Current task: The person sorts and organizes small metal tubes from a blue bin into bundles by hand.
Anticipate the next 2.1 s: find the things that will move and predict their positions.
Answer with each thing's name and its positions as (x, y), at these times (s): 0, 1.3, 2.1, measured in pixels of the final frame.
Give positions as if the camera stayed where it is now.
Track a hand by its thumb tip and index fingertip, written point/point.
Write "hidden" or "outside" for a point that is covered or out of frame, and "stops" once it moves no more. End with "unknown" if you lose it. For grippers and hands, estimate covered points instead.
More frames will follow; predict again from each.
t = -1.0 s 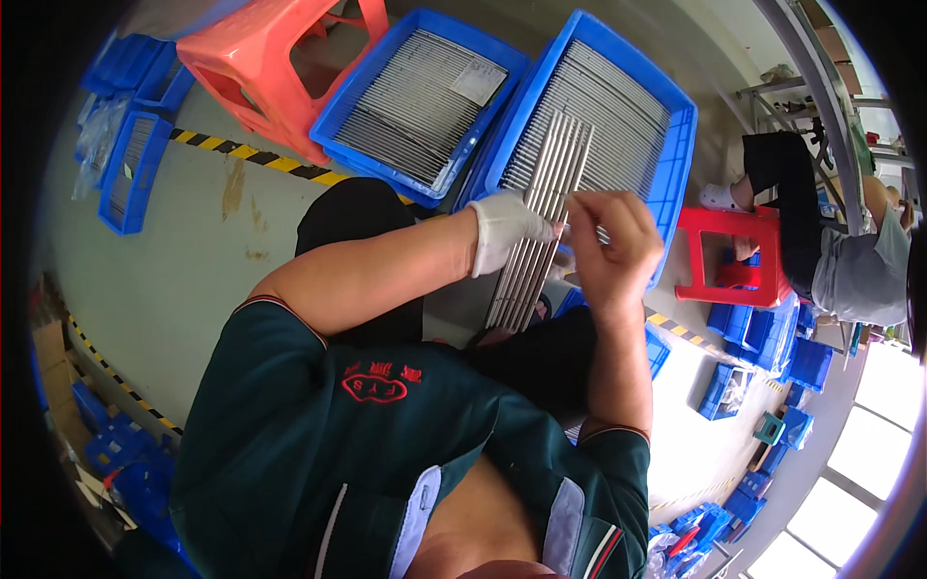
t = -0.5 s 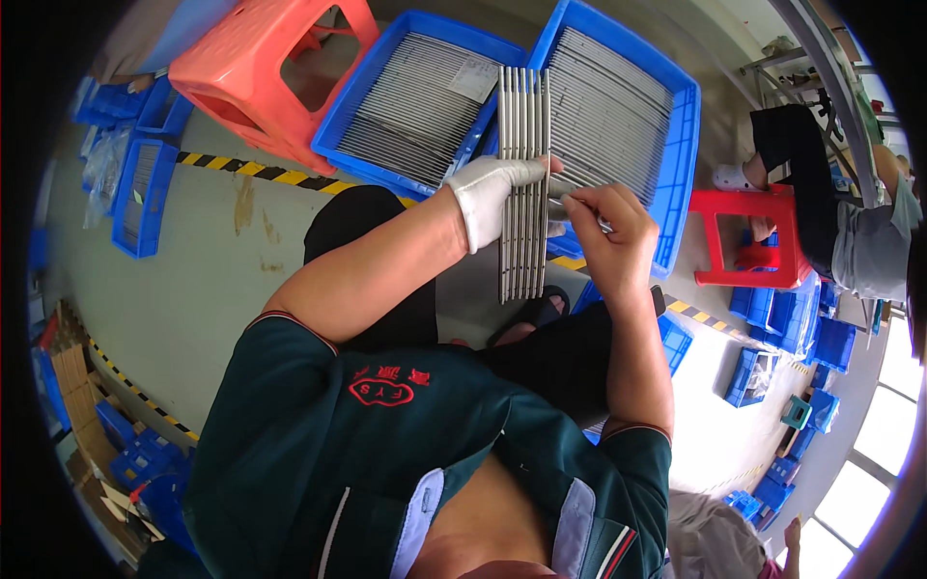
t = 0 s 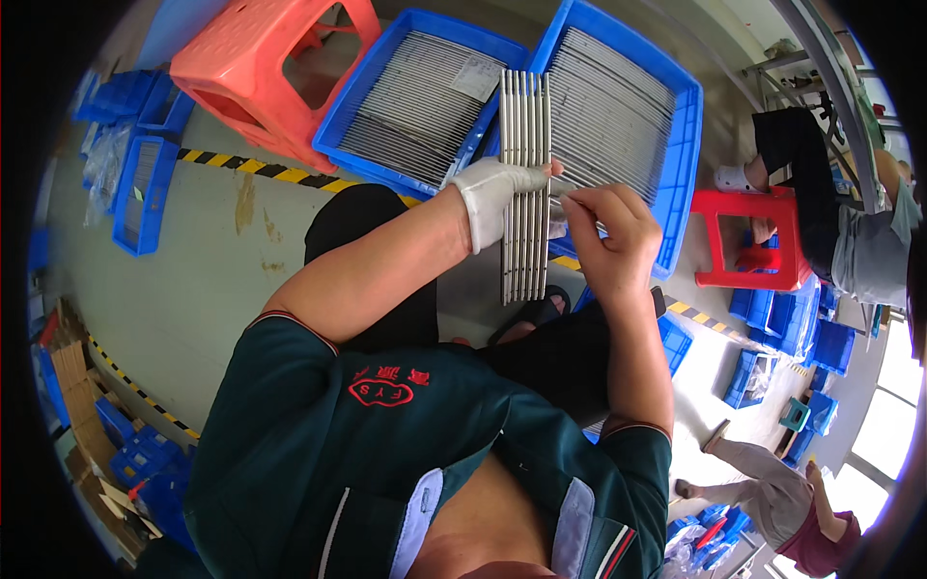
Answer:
right hand: (569, 205)/(574, 199) (551, 202)/(553, 198) (553, 199)/(559, 196)

